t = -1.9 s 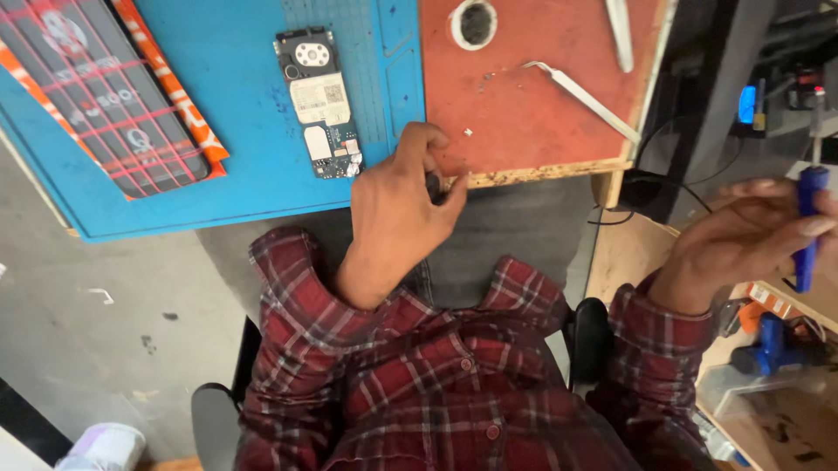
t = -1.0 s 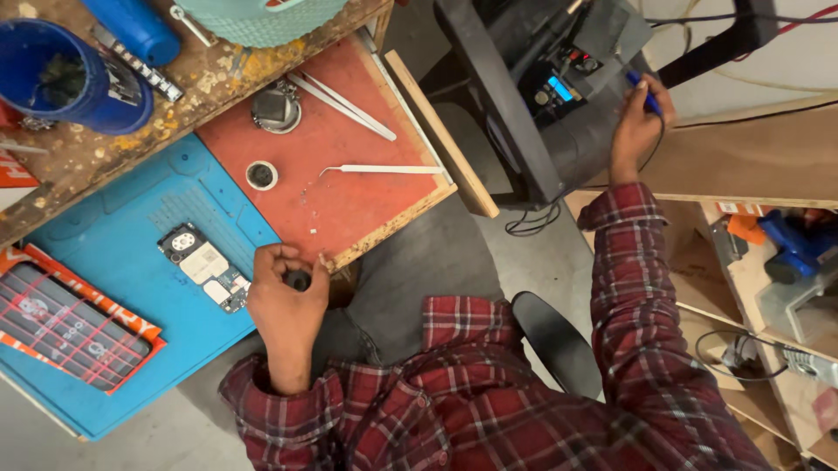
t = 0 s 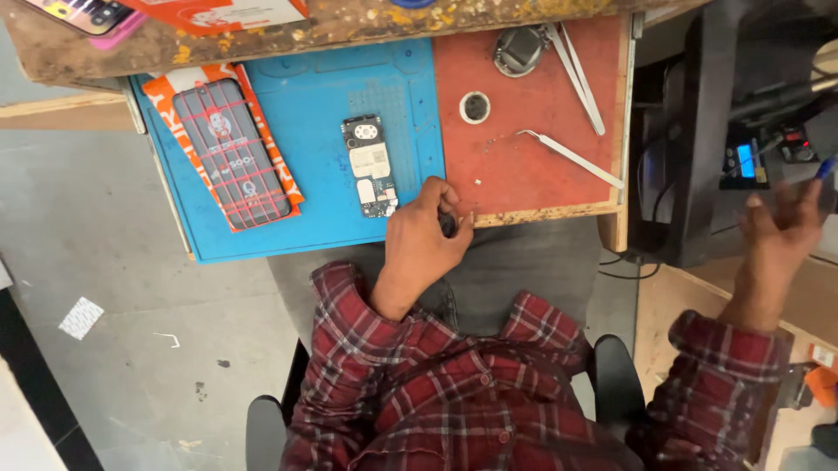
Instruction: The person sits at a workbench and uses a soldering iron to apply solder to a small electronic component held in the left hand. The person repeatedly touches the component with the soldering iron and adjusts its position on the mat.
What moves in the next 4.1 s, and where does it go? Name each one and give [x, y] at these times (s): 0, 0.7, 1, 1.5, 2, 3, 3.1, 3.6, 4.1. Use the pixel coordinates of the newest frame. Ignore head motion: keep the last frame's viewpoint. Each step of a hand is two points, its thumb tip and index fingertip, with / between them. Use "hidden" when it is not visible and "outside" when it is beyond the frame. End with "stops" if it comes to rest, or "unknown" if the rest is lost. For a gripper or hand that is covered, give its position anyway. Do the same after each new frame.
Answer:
spool of red copper wire: [448, 224] [444, 231] [444, 233] hidden hidden hidden hidden [414, 208] hidden
left hand: [470, 216]/[450, 200] [460, 224]/[444, 209] [456, 220]/[438, 209] [454, 224]/[439, 211] [442, 213]/[437, 217] [444, 214]/[443, 209] [444, 214]/[442, 208] [432, 186]/[426, 183] [444, 199]/[435, 197]
right hand: [760, 209]/[810, 191] [542, 48]/[536, 6] [555, 105]/[556, 112] [463, 215]/[461, 206] [463, 216]/[459, 210] [467, 224]/[463, 220] [468, 224]/[461, 218] [473, 220]/[469, 213] [512, 200]/[509, 188]

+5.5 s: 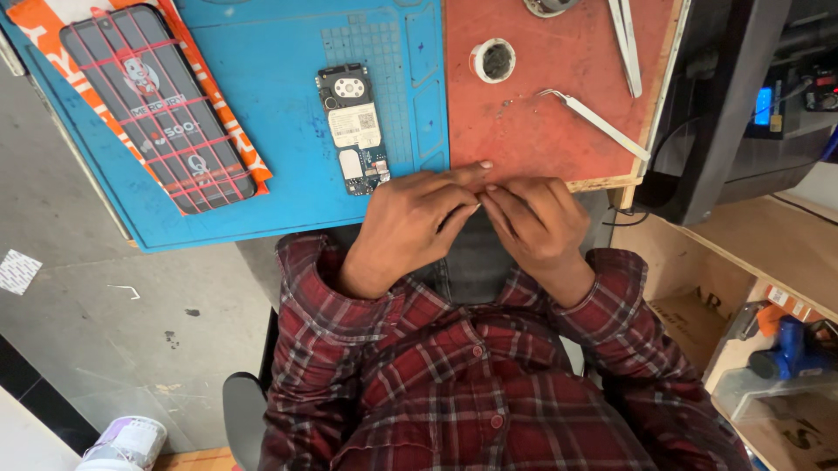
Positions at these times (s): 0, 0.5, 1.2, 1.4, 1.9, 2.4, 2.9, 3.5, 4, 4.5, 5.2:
left hand: [471, 206]/[470, 194] [472, 205]/[474, 197] [471, 210]/[463, 207] [470, 213]/[461, 212] [464, 169]/[458, 164] [461, 145]/[451, 127] [493, 219]/[490, 206] [492, 224]/[496, 225] [492, 256]/[492, 252] [473, 262]/[470, 254] [459, 209]/[453, 204]
right hand: [486, 190]/[494, 186] [498, 190]/[503, 186] [506, 186]/[514, 183] [506, 184]/[514, 181] [509, 185]/[517, 184] [514, 186]/[522, 185] [513, 215]/[524, 215] [525, 239]/[537, 220] [509, 240]/[515, 236] [502, 233]/[502, 230] [539, 161]/[545, 156]

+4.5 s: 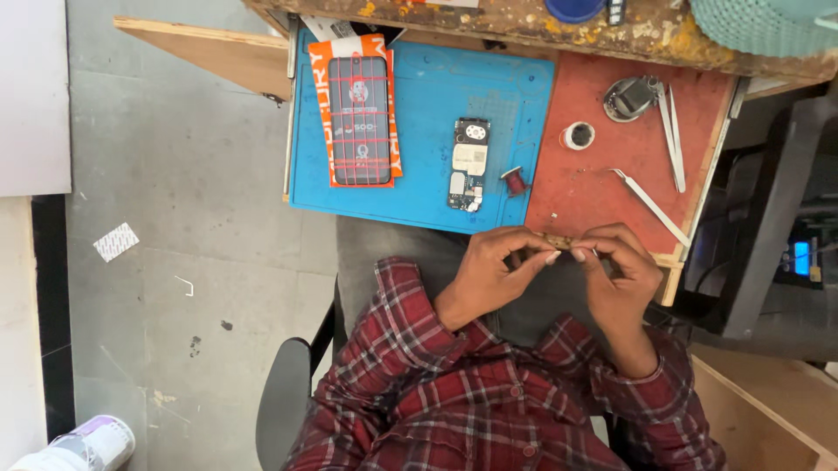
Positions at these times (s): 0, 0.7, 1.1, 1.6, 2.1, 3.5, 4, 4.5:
left hand: [551, 256]/[550, 250] [546, 217]/[543, 211] [553, 209]/[557, 199] [553, 209]/[558, 192] [557, 205]/[560, 196] stops
right hand: [577, 244]/[579, 240] [616, 197]/[623, 191] [603, 186]/[608, 178] [596, 185]/[601, 181] [589, 205]/[583, 177] [833, 245]/[826, 241] outside unknown

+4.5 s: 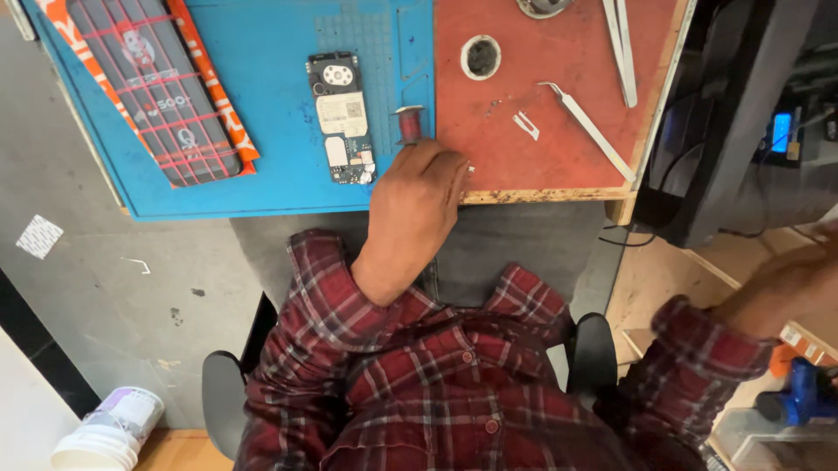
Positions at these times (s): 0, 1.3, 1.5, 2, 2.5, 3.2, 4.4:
left hand: [461, 172]/[459, 166] [462, 167]/[456, 165] [459, 169]/[454, 169] [460, 168]/[454, 167] [461, 173]/[455, 172] [457, 179]/[451, 179] [458, 184]/[450, 182]

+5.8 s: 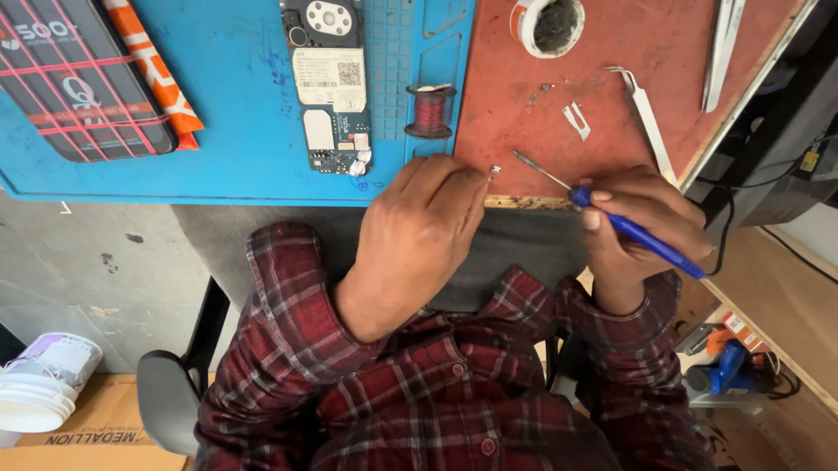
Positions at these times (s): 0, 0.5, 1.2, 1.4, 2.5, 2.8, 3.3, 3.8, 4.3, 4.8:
blue soldering iron: [613, 218] [621, 226] [614, 223] [614, 224] [609, 224] [609, 224] [638, 215] [625, 224] [611, 224] [612, 225]
right hand: [583, 203]/[598, 196] [594, 212]/[607, 203] [589, 210]/[598, 202] [590, 211]/[598, 202] [582, 209]/[593, 202] [580, 210]/[593, 202] [607, 209]/[628, 192] [595, 214]/[613, 194] [578, 206]/[593, 205] [580, 208]/[595, 203]

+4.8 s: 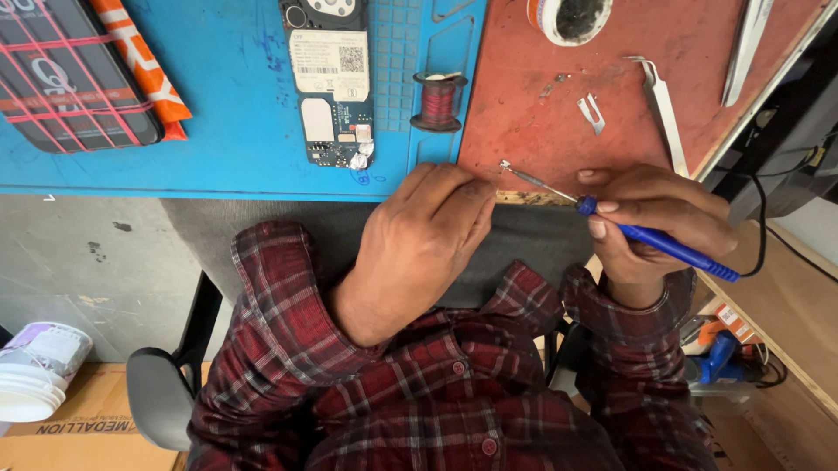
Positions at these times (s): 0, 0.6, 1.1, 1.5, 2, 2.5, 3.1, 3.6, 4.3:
blue soldering iron: [625, 226] [626, 225] [626, 225] [626, 225] [628, 225] [642, 214] [639, 220] stops
right hand: [591, 209]/[606, 203] [593, 211]/[609, 200] [593, 210]/[610, 201] [593, 211]/[609, 201] [595, 210]/[612, 200] [620, 196]/[637, 190] [616, 200]/[630, 194] [615, 201]/[629, 195] [610, 203]/[623, 194]

